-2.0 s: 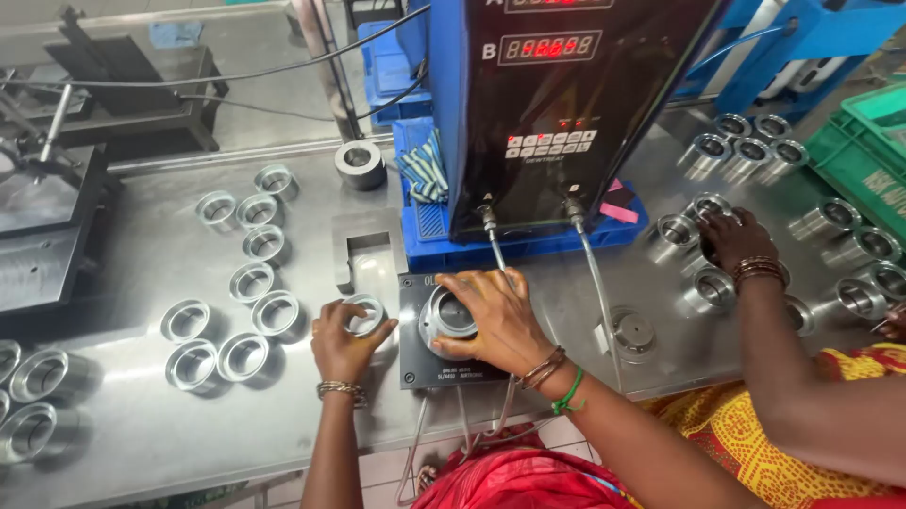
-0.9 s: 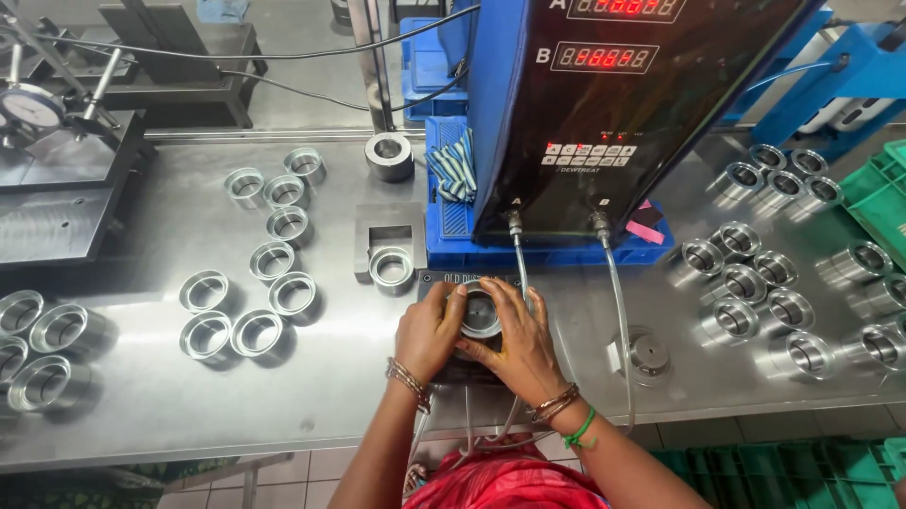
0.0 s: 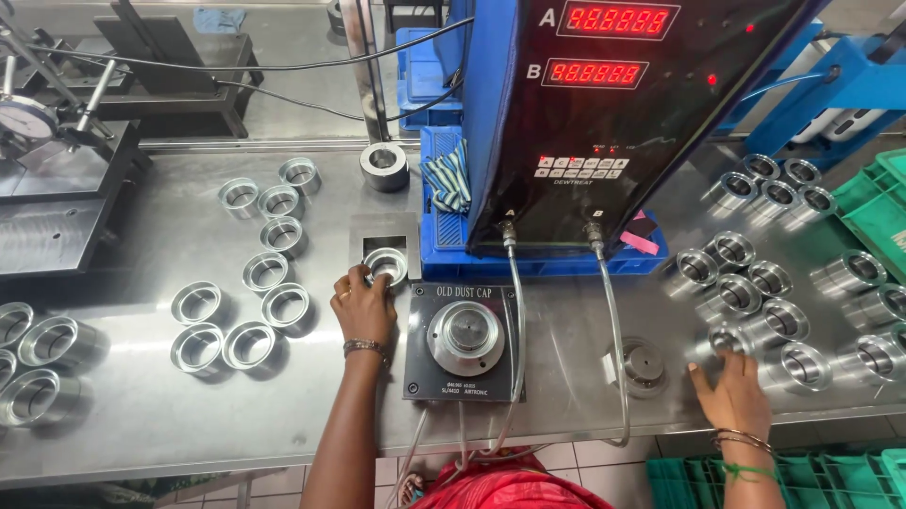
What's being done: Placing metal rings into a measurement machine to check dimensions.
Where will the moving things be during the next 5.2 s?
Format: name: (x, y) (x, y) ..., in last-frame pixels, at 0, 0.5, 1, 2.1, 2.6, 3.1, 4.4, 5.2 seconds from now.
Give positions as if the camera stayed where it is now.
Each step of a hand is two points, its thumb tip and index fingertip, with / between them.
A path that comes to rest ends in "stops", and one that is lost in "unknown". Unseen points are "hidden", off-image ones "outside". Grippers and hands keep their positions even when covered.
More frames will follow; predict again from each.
shiny metal ring: (385, 266) (363, 316) (270, 331) (250, 348) stops
shiny metal ring: (467, 331) (467, 331) (467, 331) (475, 323) (364, 302) (386, 296) (299, 331) (267, 343)
shiny metal ring: (726, 344) (694, 350) (640, 349) (671, 285) (463, 311) (461, 317) (461, 317) (469, 325)
shiny metal ring: (800, 366) (800, 366) (800, 366) (800, 366) (800, 366) (800, 366) (626, 319) (638, 300)
shiny metal ring: (249, 345) (249, 345) (212, 339) (204, 364) stops
left hand: (389, 294)/(390, 280) (389, 324)/(361, 317) (290, 333)/(266, 329) (502, 352)/(473, 292) (400, 303)/(363, 302) (402, 322)/(382, 301) (332, 328)/(304, 340) (505, 354)/(474, 305)
right hand: (694, 364)/(727, 342) (669, 351)/(706, 331) (651, 386)/(624, 343) (639, 297)/(675, 258) (442, 347)/(447, 285) (643, 279)/(670, 256) (620, 353)/(605, 309) (609, 313)/(657, 269)

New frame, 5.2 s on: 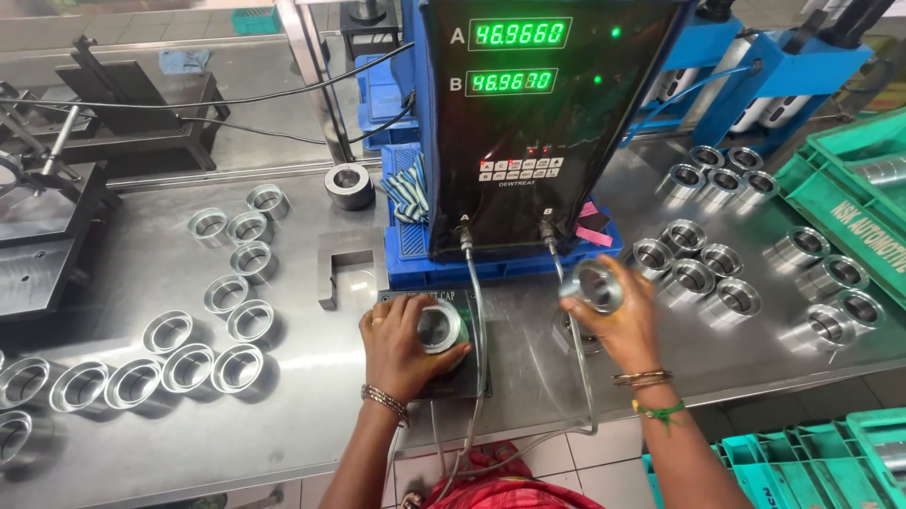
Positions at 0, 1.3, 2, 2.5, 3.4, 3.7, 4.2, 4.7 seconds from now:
shiny metal ring: (238, 368) (238, 368) (238, 368) (217, 356) (162, 358) stops
shiny metal ring: (436, 327) (357, 292) (337, 312) (278, 332) (174, 339) stops
shiny metal ring: (593, 287) (431, 327) (431, 327) (431, 327) (431, 328) (342, 284) (347, 329) (353, 280)
shiny metal ring: (689, 279) (685, 313) (582, 310) (590, 312) (581, 283) (442, 314) (432, 329) (432, 329)
shiny metal ring: (735, 298) (735, 298) (735, 298) (735, 298) (735, 298) (735, 298) (735, 298) (711, 332)
left hand: (468, 349)/(434, 305) (375, 314)/(341, 285) (361, 329)/(334, 331) (311, 343)/(283, 352) (462, 351)/(425, 297) (384, 291)/(329, 266) (376, 335)/(344, 320) (372, 301)/(346, 287)
right hand: (566, 302)/(608, 256) (664, 327)/(694, 308) (559, 322)/(586, 287) (572, 338)/(591, 285) (554, 302)/(592, 252) (421, 352)/(435, 282) (496, 290)/(519, 247) (684, 344)/(731, 324)

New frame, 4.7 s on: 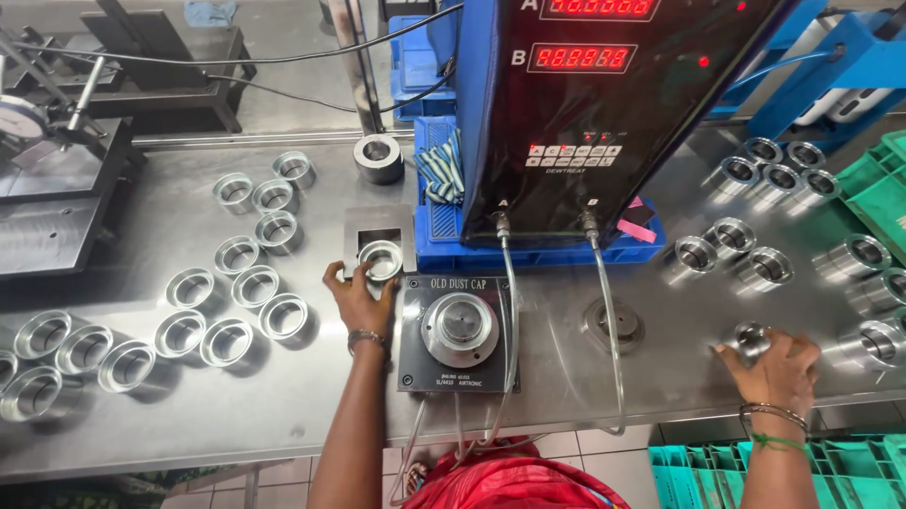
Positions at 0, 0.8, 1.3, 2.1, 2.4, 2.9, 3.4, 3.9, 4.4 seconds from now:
shiny metal ring: (379, 260) (293, 325) (241, 334) stops
shiny metal ring: (460, 322) (460, 322) (460, 322) (388, 249) (369, 285) (374, 282) (374, 278) (376, 257) (380, 278)
shiny metal ring: (749, 341) (607, 314) (614, 313) (462, 304) (467, 306) (448, 316) (453, 312) stops
shiny metal ring: (692, 254) (692, 254) (692, 254) (692, 254) (692, 254) (692, 254) (692, 254) (688, 273) (668, 320)
left hand: (396, 283)/(371, 266) (324, 331)/(288, 339) (433, 324)/(403, 286) (439, 264)/(390, 234) (406, 292)/(375, 291) (397, 301)/(371, 285) (395, 295)/(369, 283) (385, 290)/(371, 275) (403, 288)/(380, 286)
right hand: (717, 351)/(770, 333) (603, 335)/(612, 284) (592, 330)/(621, 286) (444, 342)/(456, 269) (449, 348)/(464, 266) (425, 345)/(424, 293) (438, 340)/(440, 294) (664, 300)/(695, 277) (650, 319)/(691, 298)

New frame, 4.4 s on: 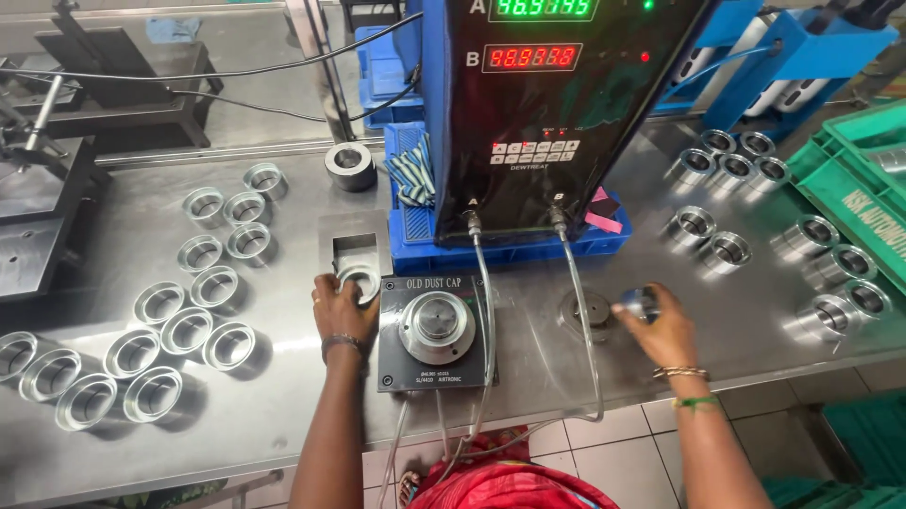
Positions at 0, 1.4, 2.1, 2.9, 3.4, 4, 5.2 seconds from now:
shiny metal ring: (358, 284) (267, 338) stops
shiny metal ring: (436, 320) (427, 295) (358, 313) (348, 282) (352, 276) (355, 265) (348, 259)
shiny metal ring: (638, 304) (544, 280) (430, 308) (435, 307) (434, 315) stops
shiny metal ring: (728, 250) (728, 250) (728, 250) (728, 250) (728, 250) (711, 268) (583, 302)
left hand: (382, 293)/(359, 292) (459, 326)/(422, 277) (383, 328)/(363, 312) (416, 289)/(413, 287) (384, 290)/(378, 282) (363, 292)/(363, 280) (377, 286)/(355, 272)
right hand: (622, 304)/(659, 282) (512, 307)/(538, 248) (416, 342)/(420, 276) (412, 340)/(421, 273) (473, 306)/(491, 252) (679, 294)/(714, 266) (568, 319)/(594, 276)

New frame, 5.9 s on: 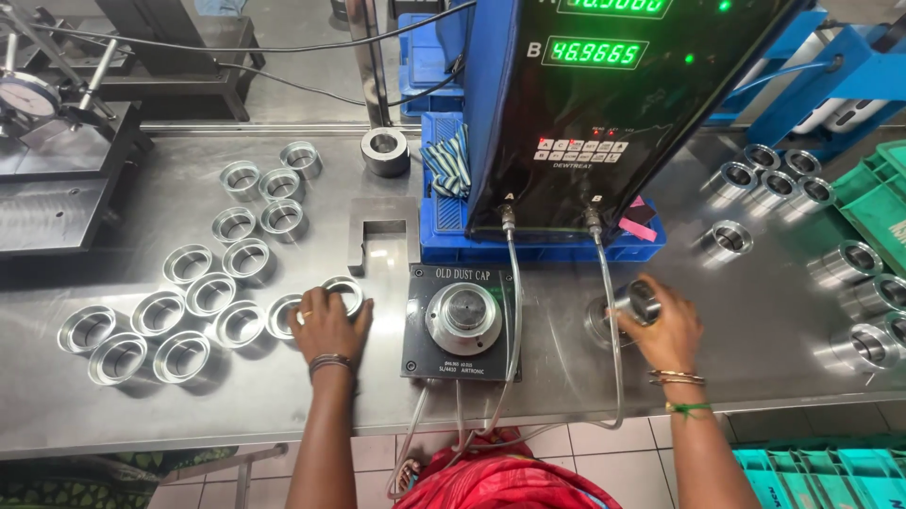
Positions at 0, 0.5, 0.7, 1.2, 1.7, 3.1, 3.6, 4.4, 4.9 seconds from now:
shiny metal ring: (287, 317) (225, 305) (232, 310) stops
shiny metal ring: (341, 297) (275, 273) stops
shiny metal ring: (463, 311) (463, 311) (468, 304) (474, 309) (415, 253) (390, 243) (382, 281) (293, 318) (292, 318)
shiny metal ring: (637, 301) (682, 324) (665, 338) (673, 345) (520, 304) (457, 312) (457, 312) (457, 312) (467, 310)
shiny metal ring: (728, 239) (728, 239) (728, 239) (728, 239) (728, 239) (733, 233) (699, 337) (616, 306) (651, 284)
left hand: (369, 301)/(338, 299) (303, 281)/(284, 267) (484, 327)/(453, 269) (497, 345)/(468, 274) (457, 283)/(416, 241) (402, 270)/(370, 245) (404, 291)/(378, 292) (320, 317)/(305, 314) (502, 342)/(465, 276)
right hand: (605, 318)/(639, 280) (657, 321)/(699, 302) (635, 339)/(682, 314) (652, 338)/(691, 324) (495, 323)/(521, 258) (681, 261)/(725, 233) (662, 343)/(715, 322) (615, 339)/(605, 294) (617, 299)/(662, 254)

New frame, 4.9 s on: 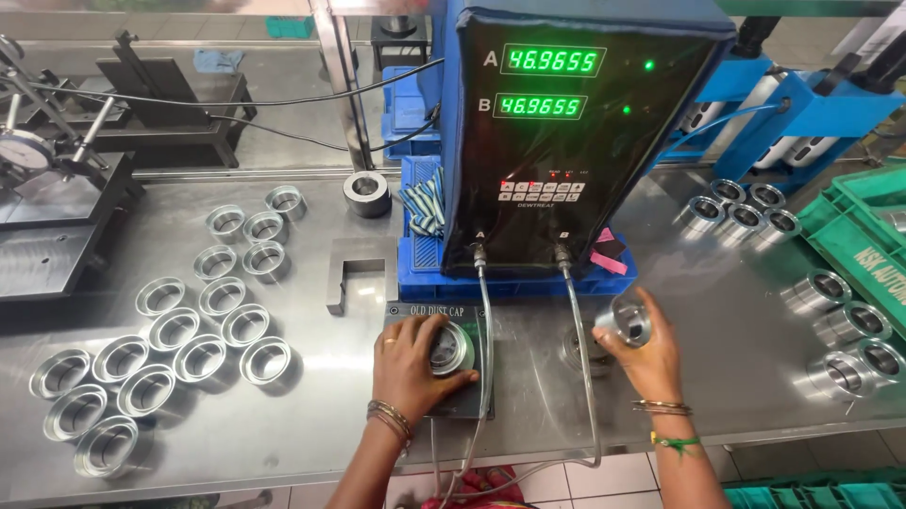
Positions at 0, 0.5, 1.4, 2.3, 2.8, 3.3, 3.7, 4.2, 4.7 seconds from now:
shiny metal ring: (266, 361) (266, 361) (266, 361) (270, 360) (215, 372) stops
shiny metal ring: (447, 349) (371, 296) (363, 302) (322, 348) (264, 337) stops
shiny metal ring: (626, 321) (450, 333) (437, 347) (437, 347) (437, 347) (437, 347) (437, 347) (443, 350) (387, 298)
shiny metal ring: hidden hidden hidden (703, 358) (699, 359) (638, 357) (590, 344) (619, 327) (464, 337)
left hand: (478, 382)/(441, 316) (418, 309)/(371, 277) (375, 329)/(358, 311) (355, 351)/(322, 348) (295, 347)/(266, 350) (309, 355)/(298, 351) (304, 355)/(297, 351) (464, 385)/(427, 318) (432, 315)/(381, 274)
right hand: (593, 336)/(634, 292) (432, 372)/(447, 298) (631, 387)/(642, 372) (622, 385)/(630, 378) (661, 382)/(699, 369) (608, 363)/(650, 330) (579, 365)/(584, 318) (586, 343)/(623, 305) (444, 371)/(462, 300)

